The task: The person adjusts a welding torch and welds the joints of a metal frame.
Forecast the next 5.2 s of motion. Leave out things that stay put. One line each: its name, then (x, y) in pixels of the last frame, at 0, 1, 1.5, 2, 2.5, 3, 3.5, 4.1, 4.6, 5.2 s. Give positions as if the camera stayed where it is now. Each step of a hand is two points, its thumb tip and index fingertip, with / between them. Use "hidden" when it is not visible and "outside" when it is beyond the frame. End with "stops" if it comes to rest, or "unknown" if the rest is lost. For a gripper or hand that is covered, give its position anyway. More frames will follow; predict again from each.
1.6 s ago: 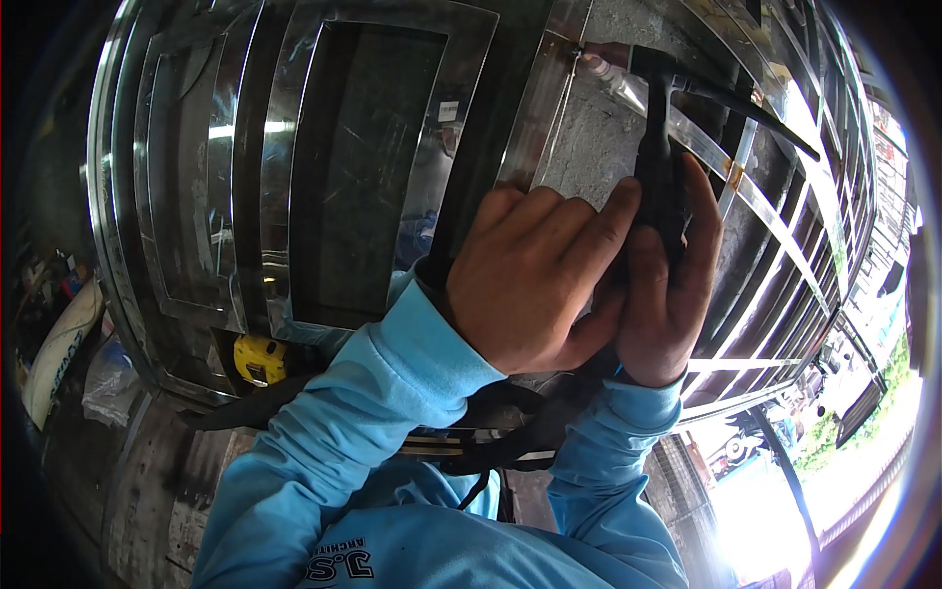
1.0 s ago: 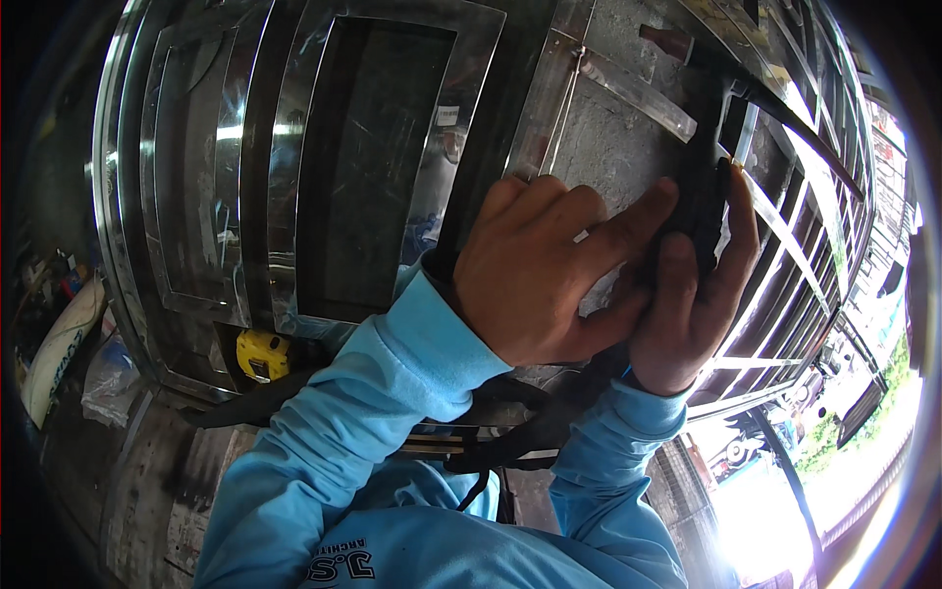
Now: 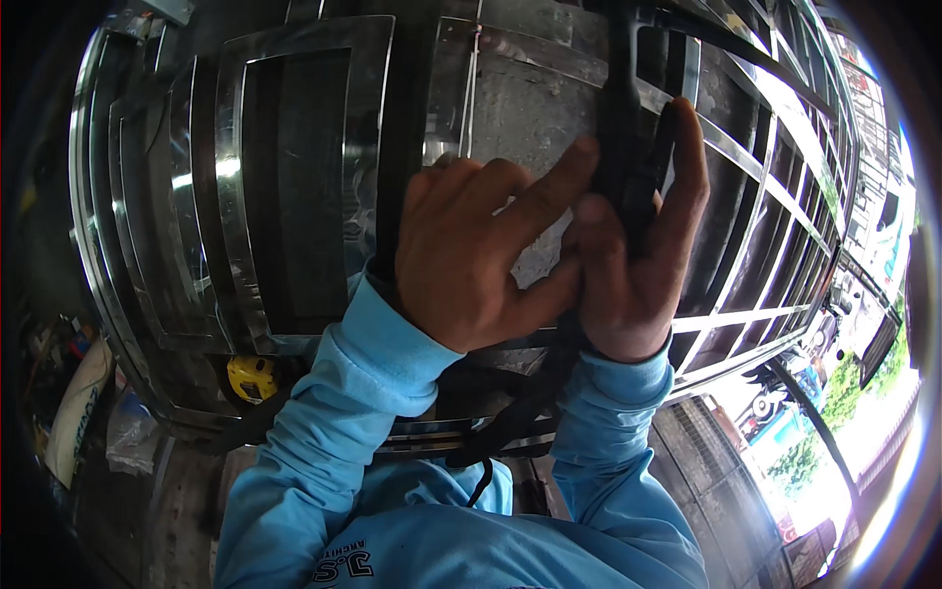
black TIG welding torch: (626, 125) (628, 127) (592, 128) (590, 122) (586, 123) (587, 123) (586, 126) (845, 213) (663, 156) (467, 180)
left hand: (562, 260)/(585, 146) (576, 267)/(588, 150) (569, 270)/(567, 151) (565, 268)/(563, 153) (559, 266)/(560, 152) (561, 267)/(559, 153) (564, 269)/(562, 150) (594, 271)/(591, 153) (567, 240)/(563, 153) (553, 233)/(563, 183)
right hand: (589, 204)/(680, 114) (585, 210)/(688, 116) (588, 206)/(640, 108) (587, 206)/(637, 106) (583, 210)/(623, 106) (584, 206)/(627, 102) (581, 205)/(627, 106) (809, 248)/(856, 216) (638, 234)/(766, 106) (391, 395)/(603, 45)

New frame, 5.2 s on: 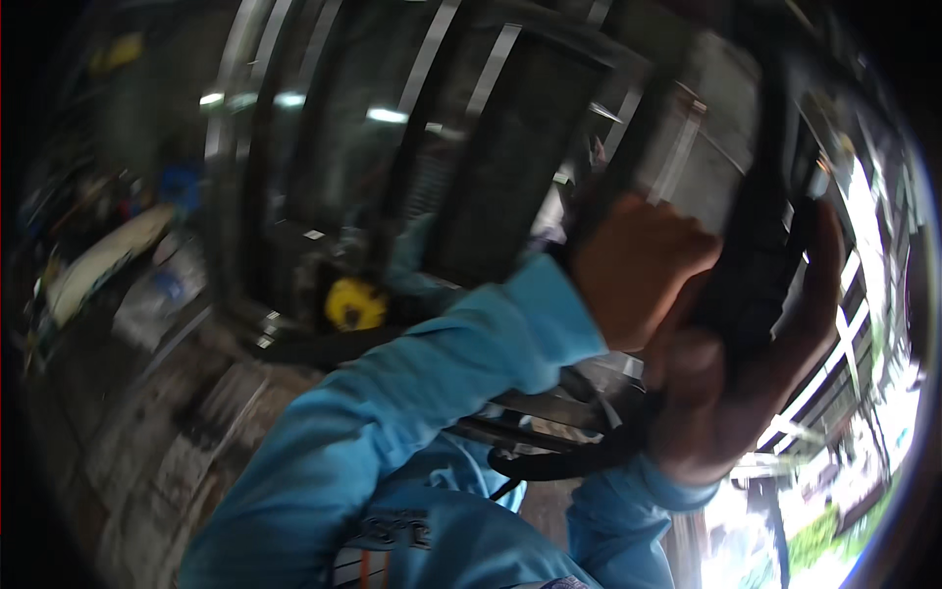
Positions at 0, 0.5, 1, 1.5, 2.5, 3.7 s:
black TIG welding torch: (758, 236) (67, 321) (851, 356) (780, 458) (685, 525) (649, 508)
left hand: (691, 283)/(711, 249) (684, 278)/(706, 260) (681, 274)/(700, 254) (673, 257)/(678, 245) unknown
right hand: (700, 330)/(810, 196) (209, 412)/(116, 316) (831, 346)/(868, 363) (764, 465)/(789, 462) (647, 540)/(708, 512) (622, 516)/(695, 502)

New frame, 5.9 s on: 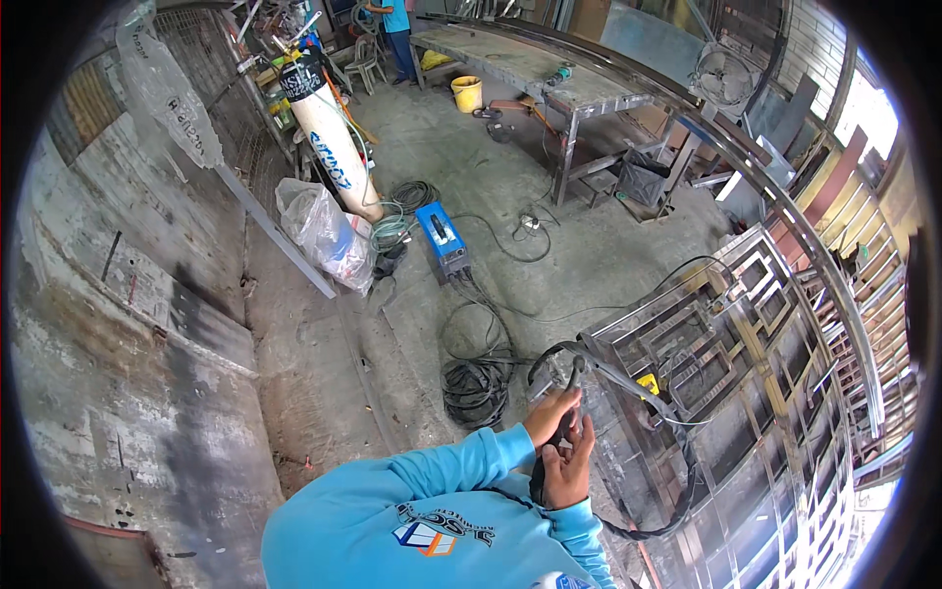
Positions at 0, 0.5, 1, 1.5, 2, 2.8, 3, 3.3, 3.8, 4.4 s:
black TIG welding torch: (565, 417) (694, 435) (766, 414) (757, 410) (756, 424) (815, 473) (784, 428) (748, 421) stops
thin metal filler rod: (721, 411) (721, 411) (721, 411) (721, 411) (721, 411) (721, 411) (736, 395) stops
left hand: (575, 389)/(576, 406) (690, 431)/(691, 431) (714, 459)/(718, 457) (723, 437)/(724, 433) (710, 475)/(714, 464) (724, 425)/(714, 425) (729, 413)/(722, 411) stops
right hand: (549, 447)/(587, 417) (686, 450)/(707, 427) (760, 426)/(786, 408) (755, 428)/(772, 413) (747, 434)/(775, 424) (797, 476)/(812, 472) (778, 435)/(789, 430) (749, 426)/(754, 422) stops

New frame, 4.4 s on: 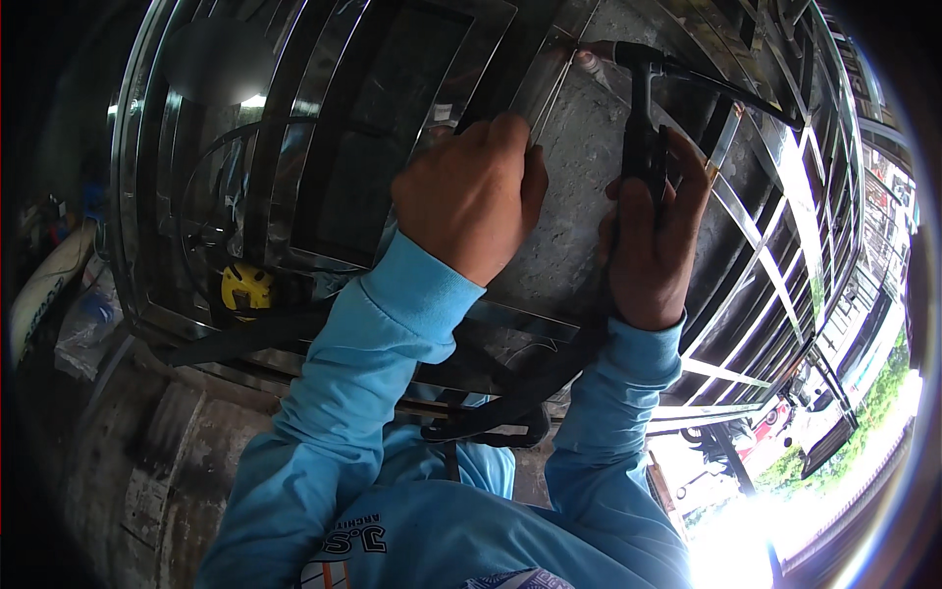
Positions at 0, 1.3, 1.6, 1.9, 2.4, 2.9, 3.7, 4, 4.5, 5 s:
black TIG welding torch: (640, 147) (633, 150) (630, 149) (634, 151) (626, 150) (629, 219) (536, 285) (545, 285) (507, 310) (516, 332)
thin metal filler rod: (551, 97) (552, 100) (551, 100) (552, 101) (551, 100) (455, 314) stops
left hand: (528, 155)/(513, 149) (527, 152)/(511, 149) (524, 152)/(508, 149) (526, 154)/(510, 150) (525, 154)/(509, 151) (578, 276)/(561, 221) (522, 307)/(558, 264) (535, 315)/(556, 264) (490, 327)/(525, 278) (504, 326)/(531, 282)
right hand: (631, 186)/(671, 137) (624, 187)/(659, 141) (623, 187)/(661, 142) (622, 189)/(660, 143) (623, 184)/(651, 141) (620, 265)/(667, 201) (620, 352)/(620, 244) (600, 383)/(588, 264) (609, 437)/(589, 297) (628, 420)/(630, 308)

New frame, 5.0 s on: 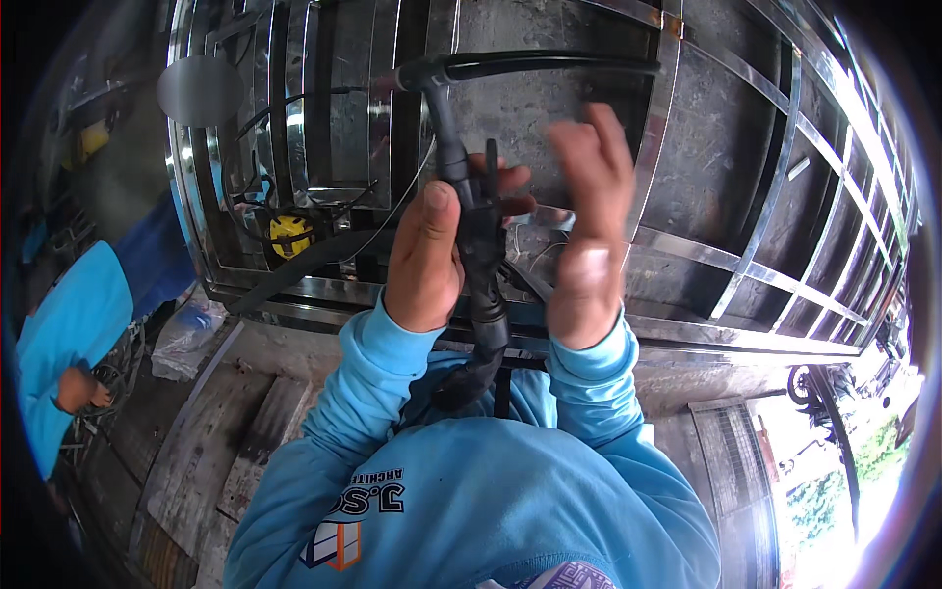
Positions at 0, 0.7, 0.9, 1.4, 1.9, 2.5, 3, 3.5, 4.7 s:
black TIG welding torch: (468, 199) (450, 186) (432, 183) (419, 190) (402, 190) (425, 199) (422, 200) (450, 176) (560, 19)
thin metal filler rod: (412, 184) (412, 184) (412, 184) (412, 184) (412, 184) (412, 184) (412, 184) (412, 184) (452, 18)
left hand: (430, 182)/(486, 158) (402, 181)/(478, 139) (372, 172)/(457, 136) (352, 175)/(447, 141) (325, 190)/(415, 142) (361, 201)/(448, 156) (368, 194)/(442, 159) (408, 173)/(479, 145) (463, 67)/(438, 79)
right hand: (573, 252)/(559, 137) (469, 295)/(492, 248) (460, 288)/(484, 239) (482, 283)/(469, 244) (465, 291)/(457, 259) (475, 265)/(461, 264) (471, 257)/(466, 247) (543, 205)/(554, 157) (559, 21)/outside

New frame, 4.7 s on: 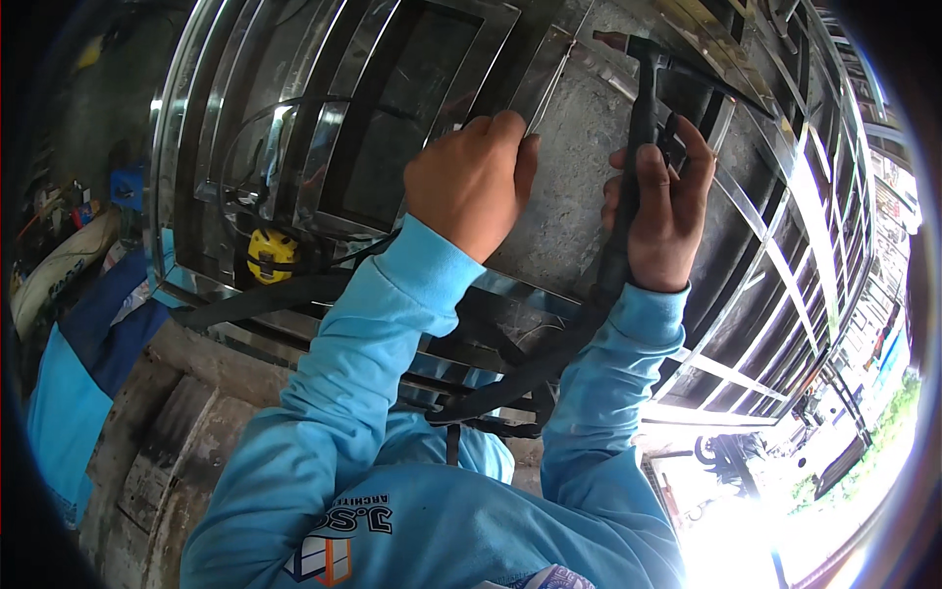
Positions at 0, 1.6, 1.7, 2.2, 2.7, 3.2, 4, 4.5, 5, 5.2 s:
black TIG welding torch: (643, 140) (633, 135) (635, 135) (632, 134) (634, 131) (628, 129) stops
left hand: (533, 142)/(504, 144) (536, 145)/(511, 154) (536, 144)/(512, 155) (533, 147)/(512, 152) (534, 145)/(516, 150) (529, 151)/(511, 151) (529, 150)/(511, 152) (529, 150)/(510, 152) (530, 148)/(510, 146) (515, 161)/(495, 144)
right hand: (649, 148)/(674, 123) (617, 154)/(654, 121) (619, 154)/(654, 120) (627, 148)/(659, 124) (620, 149)/(657, 123) (614, 153)/(657, 126) (624, 153)/(658, 127) (620, 155)/(657, 125) (619, 155)/(652, 127) (620, 146)/(647, 124)

